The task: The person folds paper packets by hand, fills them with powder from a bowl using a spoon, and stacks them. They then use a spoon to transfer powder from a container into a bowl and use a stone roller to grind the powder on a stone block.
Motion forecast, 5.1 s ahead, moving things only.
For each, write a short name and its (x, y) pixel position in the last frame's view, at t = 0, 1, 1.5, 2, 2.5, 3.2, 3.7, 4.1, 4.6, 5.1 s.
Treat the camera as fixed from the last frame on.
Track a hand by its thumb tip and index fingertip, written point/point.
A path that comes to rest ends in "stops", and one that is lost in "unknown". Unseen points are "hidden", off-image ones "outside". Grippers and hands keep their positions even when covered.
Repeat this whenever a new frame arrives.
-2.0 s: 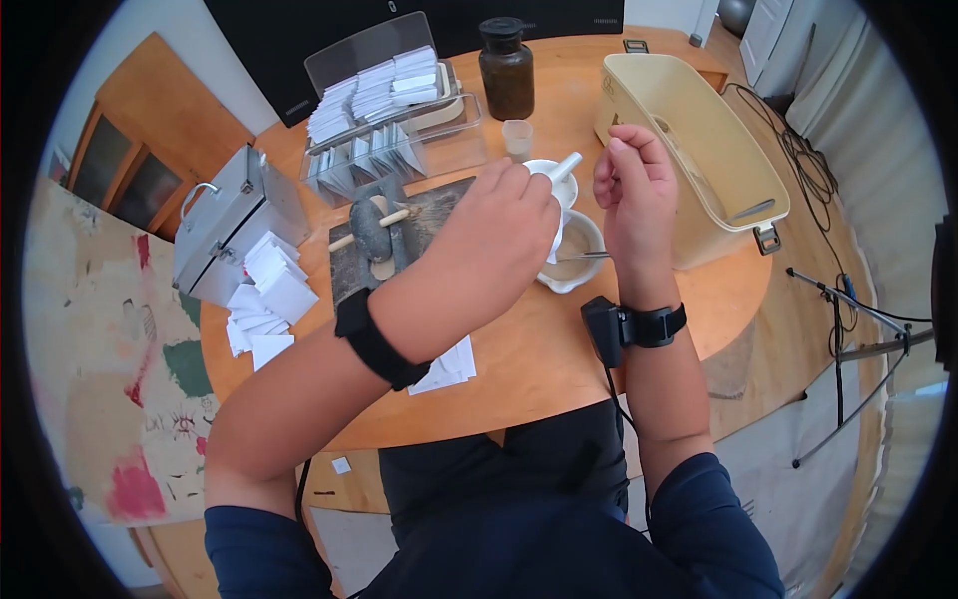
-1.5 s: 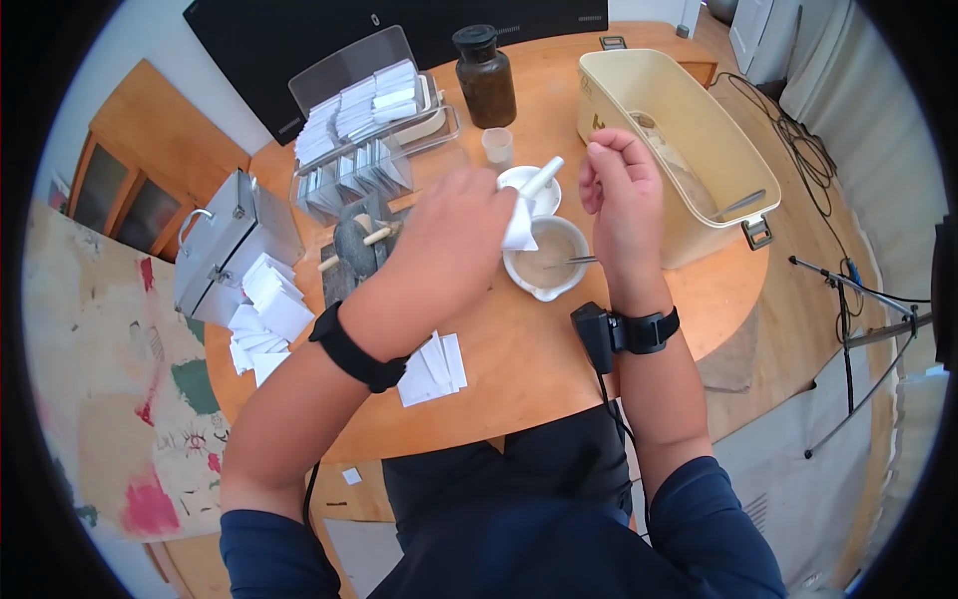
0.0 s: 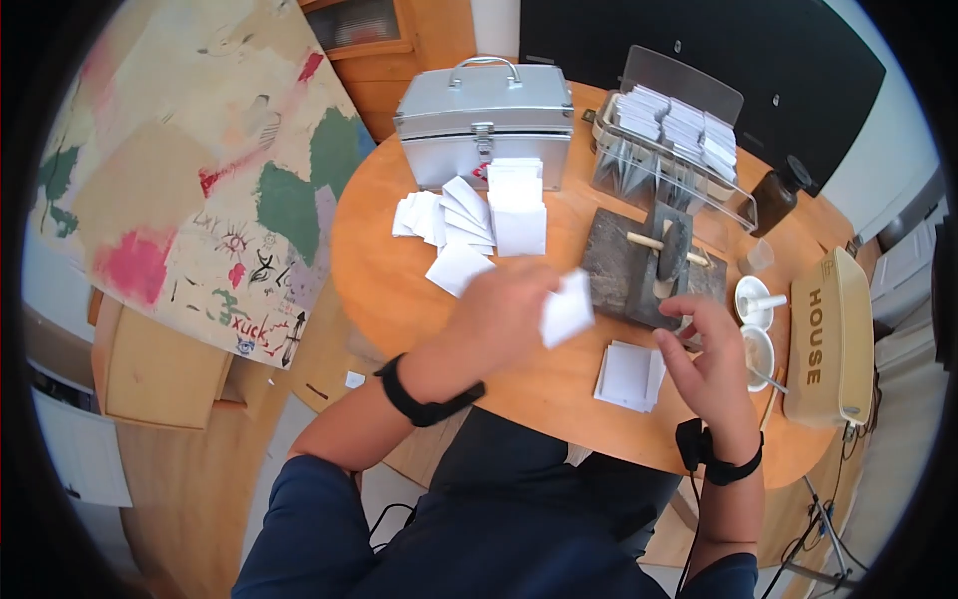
white paper packet: (564, 310) (498, 270) stops
white paper packet: (626, 373) (642, 374) (684, 313) (719, 247) (710, 236) (727, 245) (764, 348) hidden hidden hidden
left hand: (542, 295)/(552, 286) (642, 407)/(662, 338) (674, 346)/(708, 268) (714, 272)/(743, 208) (706, 249)/(733, 198) (731, 276)/(753, 215) (761, 330)/(781, 324) (773, 346)/(781, 336) (771, 357)/(777, 343) (791, 342)/(810, 328)
right hand: (663, 335)/(672, 311) (674, 380)/(685, 356) (723, 326)/(736, 288) (744, 252)/(753, 222) (734, 238)/(752, 213) (878, 271)/(884, 254) (932, 347)/(931, 323) (934, 351)/(932, 333) unknown

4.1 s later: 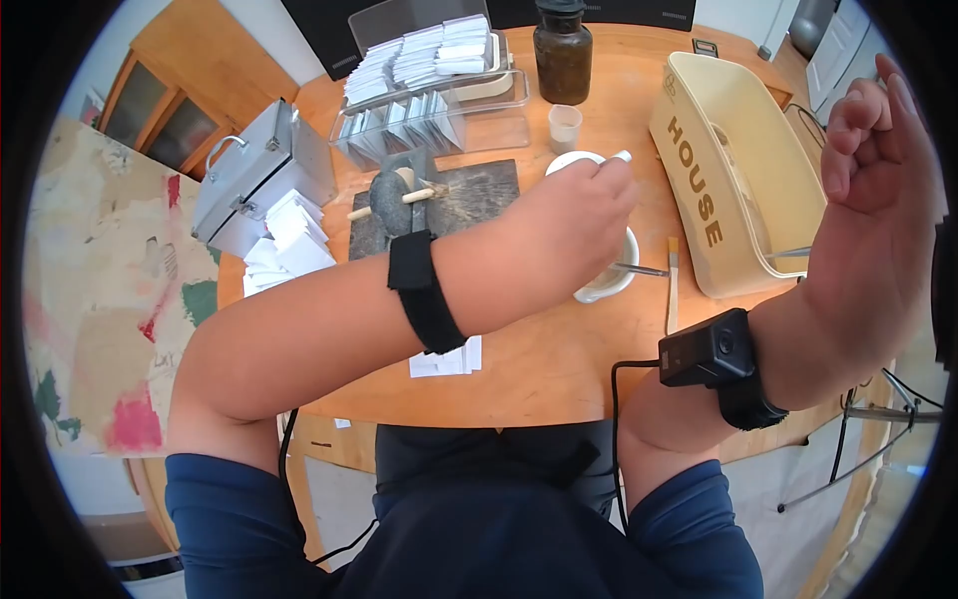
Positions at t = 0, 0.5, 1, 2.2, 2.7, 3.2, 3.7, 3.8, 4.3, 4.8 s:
white paper packet: hidden hidden hidden (414, 119) (380, 154) (376, 167) (391, 174) (387, 201) (285, 284) (302, 303)
left hand: (584, 233)/(591, 215) (590, 249)/(593, 226) (602, 217)/(621, 184) (435, 165)/(425, 121) (363, 171)/(398, 140) (369, 169)/(395, 142) (322, 203)/(295, 155) (321, 225)/(306, 185) (261, 305)/(261, 296) (320, 343)/(313, 328)

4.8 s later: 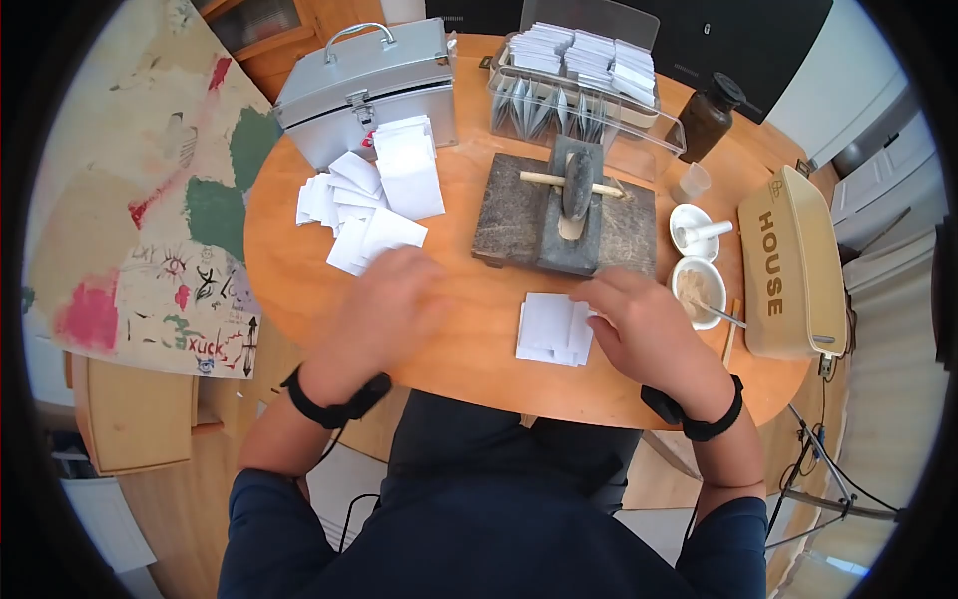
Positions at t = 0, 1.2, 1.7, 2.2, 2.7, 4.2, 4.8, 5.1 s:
white paper packet: (549, 326) (543, 329) (544, 337) (646, 273) hidden (681, 156) (629, 203) (459, 173)
left hand: (436, 295)/(434, 275) (542, 368)/(545, 296) (548, 370)/(565, 301) (630, 294)/(678, 232) (709, 270)/(728, 264) (688, 163)/(697, 157) (618, 184)/(643, 156) (435, 155)/(452, 144)
right hand: (602, 316)/(587, 302) (581, 345)/(574, 334) (591, 377)/(584, 361) (804, 201)/(809, 186) (842, 252)/(846, 245) (692, 158)/(696, 128) (643, 194)/(650, 166) (663, 208)/(674, 172)

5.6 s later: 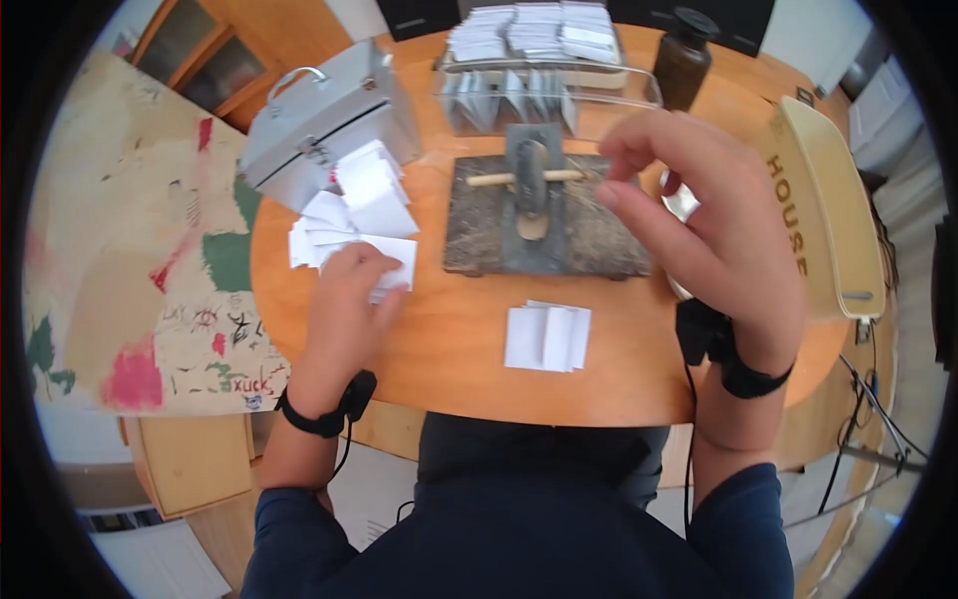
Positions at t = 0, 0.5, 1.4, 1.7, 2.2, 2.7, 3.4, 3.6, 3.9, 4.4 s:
white paper packet: (539, 338) (547, 337) (596, 205) (598, 204) (568, 170) (572, 166) (581, 170) (582, 175) (581, 175) (589, 174)
left hand: (401, 287)/(397, 263) (551, 352)/(535, 340) (602, 234)/(581, 106) (622, 274)/(615, 90) (553, 191)/(565, 105) (562, 193)/(562, 107) (578, 201)/(574, 102) (579, 205)/(575, 107) (578, 206)/(577, 109) (578, 210)/(581, 113)
right hand: (626, 188)/(625, 154) (633, 194)/(638, 160) (635, 188)/(627, 178) (637, 184)/(631, 172) (615, 162)/(598, 149) (590, 159)/(595, 121) (593, 163)/(594, 119) (589, 167)/(588, 119) (589, 167)/(584, 120) (594, 165)/(604, 117)

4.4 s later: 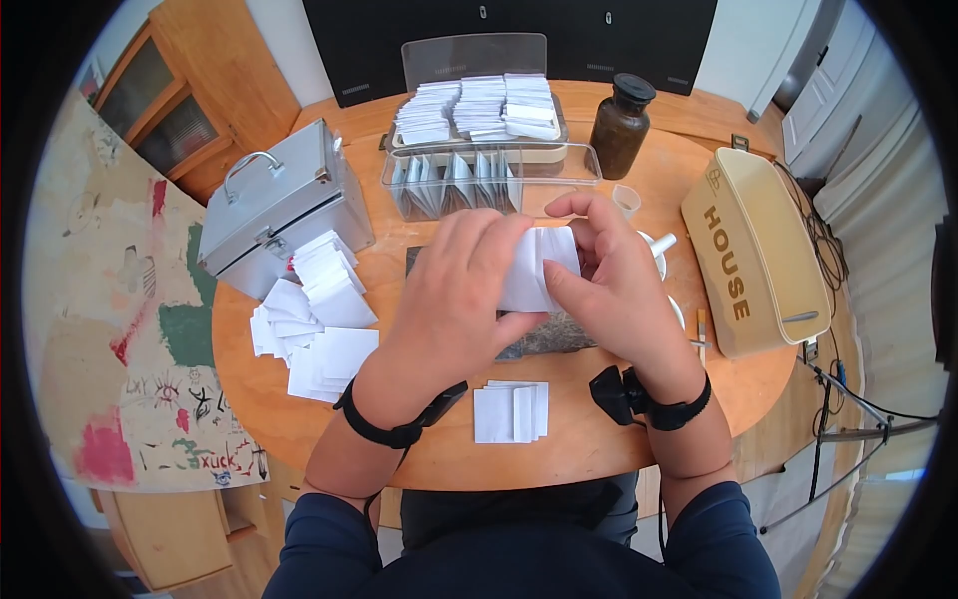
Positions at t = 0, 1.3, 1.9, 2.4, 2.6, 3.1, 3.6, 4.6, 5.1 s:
white paper packet: (539, 268) (656, 320) (638, 268) (615, 210) (583, 235) (575, 278) (420, 347) (363, 352) (363, 352)
white paper packet: (504, 413) (504, 413) (504, 413) (504, 413) (504, 413) (504, 413) (504, 413) (511, 411) (498, 392)
left hand: (531, 308)/(533, 225) (627, 321)/(657, 299) (647, 321)/(650, 311) (649, 251)/(625, 205) (567, 204)/(616, 209) (562, 254)/(562, 222) (392, 340)/(389, 329) (510, 458)/(521, 403) (515, 444)/(509, 360)
right hand: (545, 269)/(552, 219) (892, 260)/(884, 218) (890, 258)/(880, 217) (803, 226)/(801, 223) (687, 246)/(686, 216) (614, 272)/(614, 258) (504, 337)/(509, 306) (577, 306)/(579, 282) (570, 319)/(579, 298)

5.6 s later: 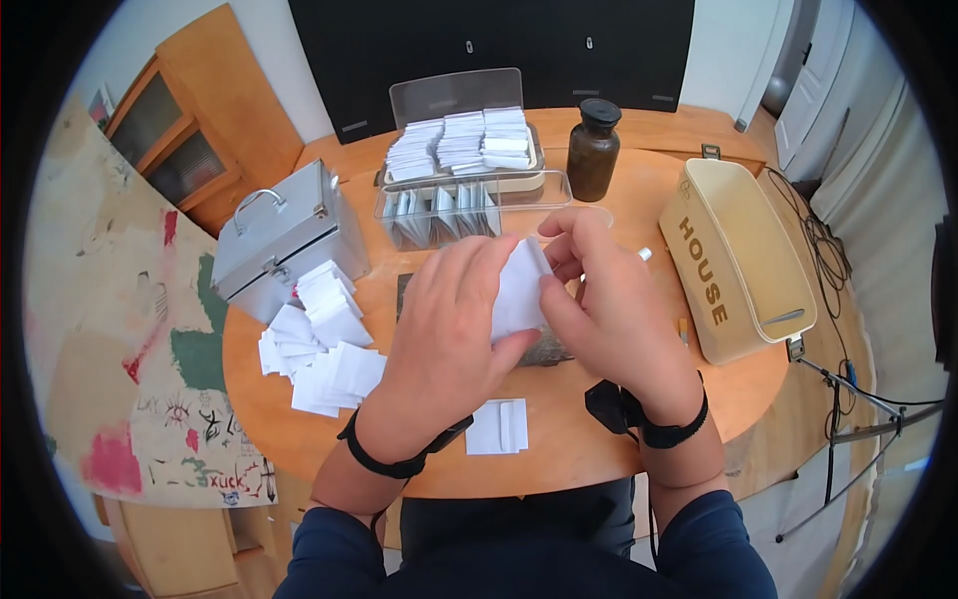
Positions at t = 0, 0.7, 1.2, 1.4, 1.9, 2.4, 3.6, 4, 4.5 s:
white paper packet: (519, 288) (525, 277) (518, 283) (516, 286) (607, 317) hidden (519, 248) (516, 262) (521, 280)
left hand: (520, 329)/(517, 241) (506, 315)/(500, 236) (502, 308)/(508, 242) (512, 310)/(513, 240) (572, 327)/(607, 283) (637, 331)/(651, 323) (502, 259)/(526, 231) (495, 277)/(480, 225) (472, 275)/(464, 274)
right hand: (544, 285)/(550, 236) (531, 271)/(538, 224) (535, 278)/(539, 230) (543, 279)/(557, 228) (803, 212)/(799, 178) (843, 231)/(833, 194) (552, 248)/(553, 218) (539, 260)/(544, 248) (527, 269)/(534, 267)

